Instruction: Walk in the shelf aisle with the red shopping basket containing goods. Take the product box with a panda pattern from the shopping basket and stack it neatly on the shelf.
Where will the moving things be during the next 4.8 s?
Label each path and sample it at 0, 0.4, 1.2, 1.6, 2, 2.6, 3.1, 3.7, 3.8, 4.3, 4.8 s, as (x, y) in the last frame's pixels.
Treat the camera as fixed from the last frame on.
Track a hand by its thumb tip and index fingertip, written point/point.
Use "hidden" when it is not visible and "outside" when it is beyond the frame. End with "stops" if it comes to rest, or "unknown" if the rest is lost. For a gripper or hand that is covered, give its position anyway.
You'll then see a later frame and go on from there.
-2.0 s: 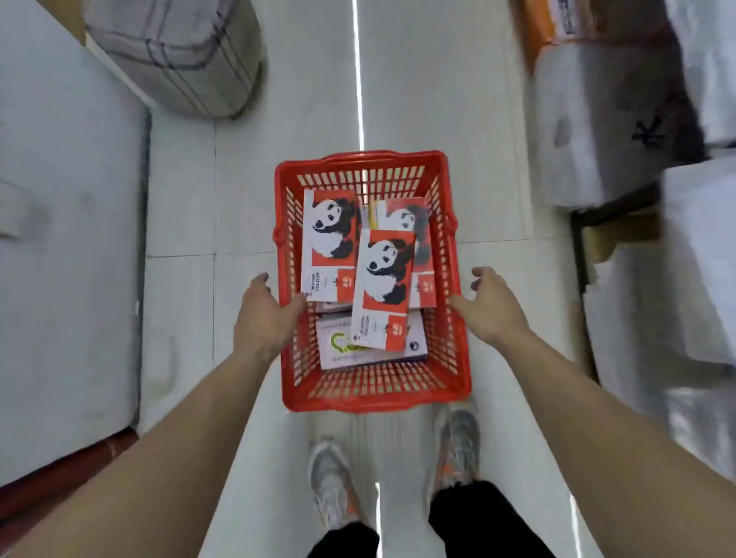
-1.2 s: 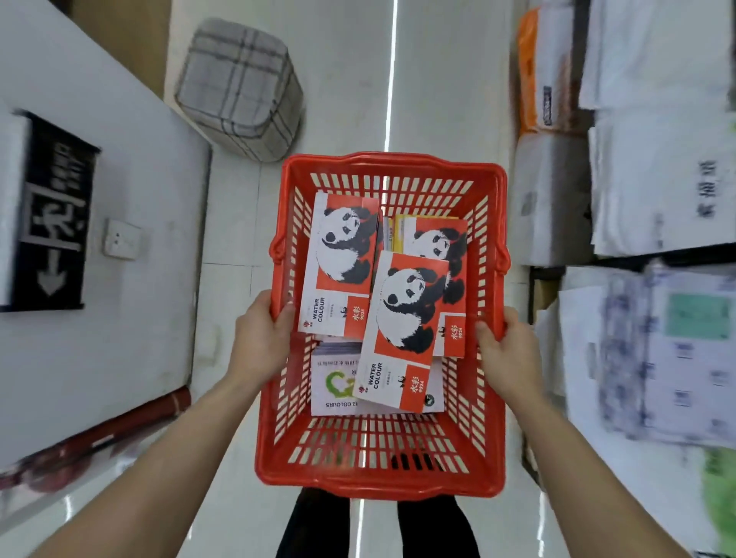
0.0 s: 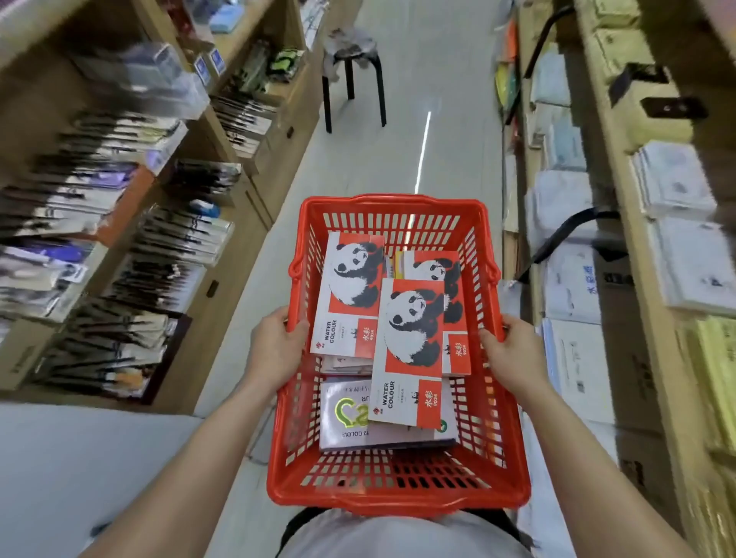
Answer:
red shopping basket: (397, 351) (409, 164) outside outside outside outside stops
stack of panda watercolour boxes: (350, 295) (367, 128) outside outside outside outside outside outside outside outside outside
stack of panda watercolour boxes: (409, 349) (419, 164) outside outside outside outside outside outside outside outside outside
stack of white Marie's paint boxes: (385, 412) (405, 212) (399, 30) outside outside (345, 17) stops
left hand: (304, 320)/(311, 320) (335, 143)/(341, 141) outside outside outside outside outside outside outside outside/(329, 3) outside
right hand: (480, 323)/(479, 319) (472, 140)/(471, 138) outside outside outside outside outside outside outside outside outside

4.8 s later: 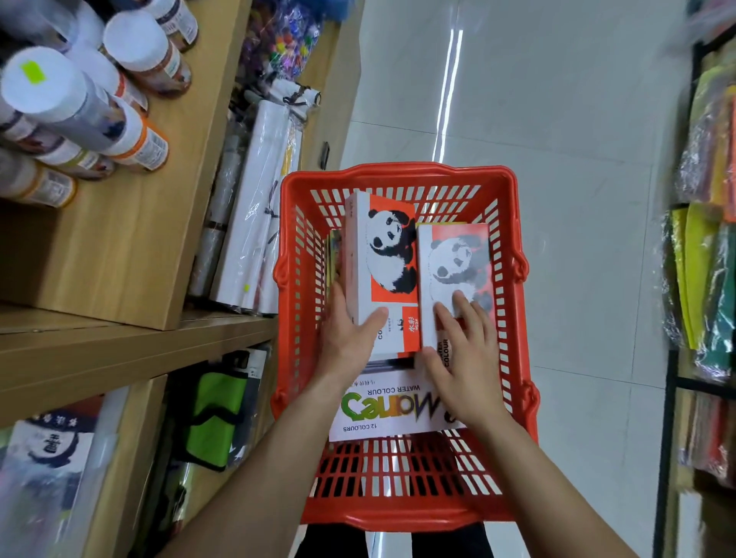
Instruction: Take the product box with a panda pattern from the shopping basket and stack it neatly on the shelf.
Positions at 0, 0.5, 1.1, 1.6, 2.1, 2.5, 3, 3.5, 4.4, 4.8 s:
stack of panda watercolour boxes: (383, 276) (348, 323) (304, 349) (231, 335) (234, 351) (227, 373) outside hidden hidden hidden
stack of panda watercolour boxes: (455, 290) (442, 299) (421, 288) (359, 286) (355, 285) (403, 346) outside hidden hidden hidden
left hand: (381, 307)/(346, 279) (329, 370)/(294, 314) (289, 396)/(259, 347) (219, 391)/(188, 342) (226, 405)/(196, 353) (217, 430)/(206, 387) unknown
right hand: (430, 346)/(443, 305) (431, 367)/(480, 335) (399, 338)/(474, 316) (354, 342)/(387, 306) (344, 290)/(387, 296) (411, 358)/(442, 318) outside/(543, 535) unknown

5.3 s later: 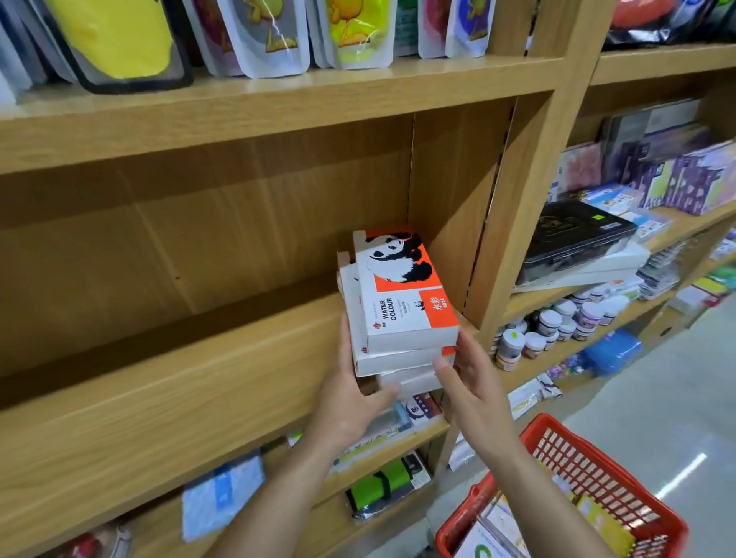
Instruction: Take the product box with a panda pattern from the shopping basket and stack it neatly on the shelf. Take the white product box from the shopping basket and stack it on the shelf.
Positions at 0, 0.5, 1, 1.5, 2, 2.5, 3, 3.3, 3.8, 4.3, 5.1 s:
stack of panda watercolour boxes: (400, 295) (415, 269) (408, 240) stops
stack of panda watercolour boxes: (407, 359) (407, 327) (406, 283) (414, 290) stops
stack of white Marie's paint boxes: (489, 544) (489, 544) (489, 544) (489, 544) (489, 544) (489, 544) (489, 544) outside outside outside outside
left hand: (404, 389)/(348, 308) (423, 372)/(366, 289) (424, 325)/(377, 259) (423, 344)/(400, 300) (494, 519)/(481, 487) (482, 515)/(484, 476) (469, 511)/(466, 502) (469, 514)/(469, 506) (476, 520)/(474, 506) stops
right hand: (437, 354)/(440, 319) (437, 350)/(443, 327) (441, 335)/(448, 304) (445, 364)/(457, 337) outside outside outside outside outside outside outside

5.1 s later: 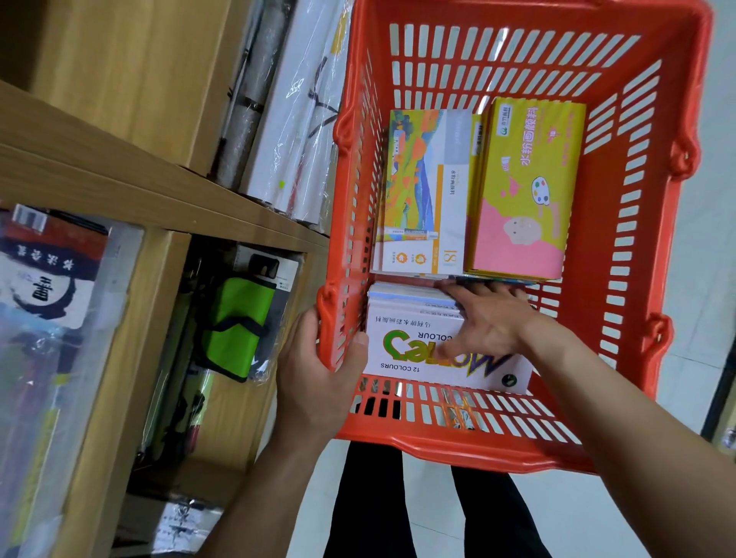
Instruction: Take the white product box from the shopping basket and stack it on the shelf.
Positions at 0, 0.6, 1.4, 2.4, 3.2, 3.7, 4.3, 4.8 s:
stack of white Marie's paint boxes: (446, 338) (451, 338) (506, 306) hidden hidden hidden hidden hidden
left hand: (358, 334)/(341, 310) (358, 332)/(342, 309) (493, 326)/(441, 267) unknown
right hand: (432, 353)/(437, 281) (447, 366)/(438, 274) (518, 343)/(555, 248) unknown

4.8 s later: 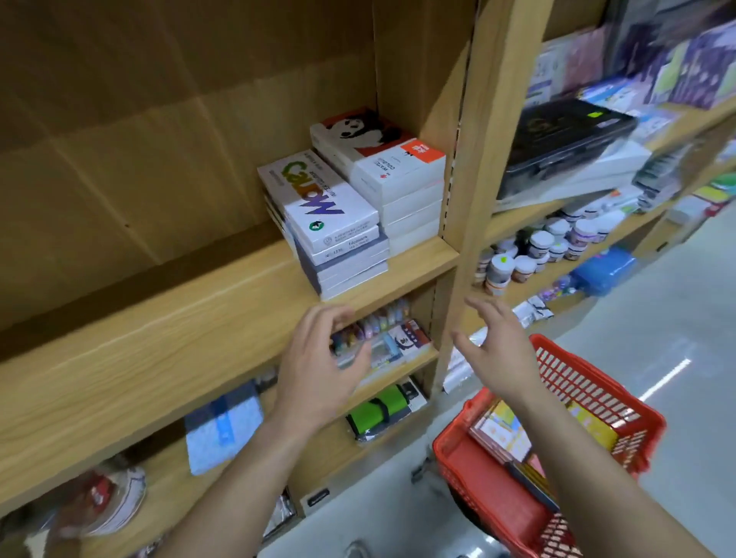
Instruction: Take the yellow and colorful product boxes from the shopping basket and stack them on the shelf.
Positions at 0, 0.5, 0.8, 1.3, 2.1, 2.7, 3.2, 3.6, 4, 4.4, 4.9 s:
stack of colourful landscape paint boxes: (506, 430) (506, 430) (506, 430) (506, 430) (518, 426) (516, 419) (516, 421) (543, 479) (538, 521) (535, 539) (541, 552)
stack of yellow and pink paint boxes: (575, 443) (575, 443) (575, 443) (575, 443) (575, 443) (575, 443) (575, 443) (575, 443) (575, 443) (575, 443) (599, 459)
left hand: (374, 344)/(361, 309) (510, 412)/(495, 386) (496, 410)/(483, 385) (484, 409)/(483, 389) (484, 414)/(483, 392) (485, 413)/(483, 393) (485, 413)/(485, 393) (484, 412)/(480, 388) (522, 430)/(524, 422) (551, 449)/(532, 440) (577, 466)/(548, 455)
right hand: (453, 329)/(466, 301) (594, 459)/(608, 453) (538, 461)/(547, 467) (508, 444)/(500, 457) (508, 440)/(498, 451) (517, 420)/(519, 442) (514, 407)/(528, 421) (541, 461)/(557, 471) (541, 501)/(564, 510) (541, 519)/(566, 524) (548, 530)/(571, 529)

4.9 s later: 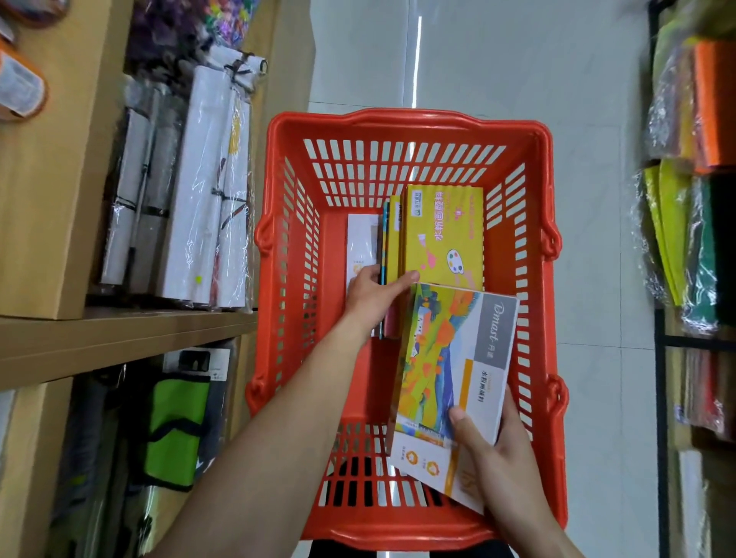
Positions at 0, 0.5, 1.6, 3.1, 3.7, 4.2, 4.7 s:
stack of colourful landscape paint boxes: (453, 391) (481, 407) (478, 406) hidden hidden hidden hidden
stack of yellow and pink paint boxes: (438, 253) (441, 257) (378, 316) hidden hidden hidden hidden
left hand: (420, 268)/(384, 268) (429, 273)/(389, 269) (386, 350)/(278, 260) unknown
right hand: (451, 410)/(469, 371) (473, 453)/(506, 396) (472, 434)/(507, 400) unknown

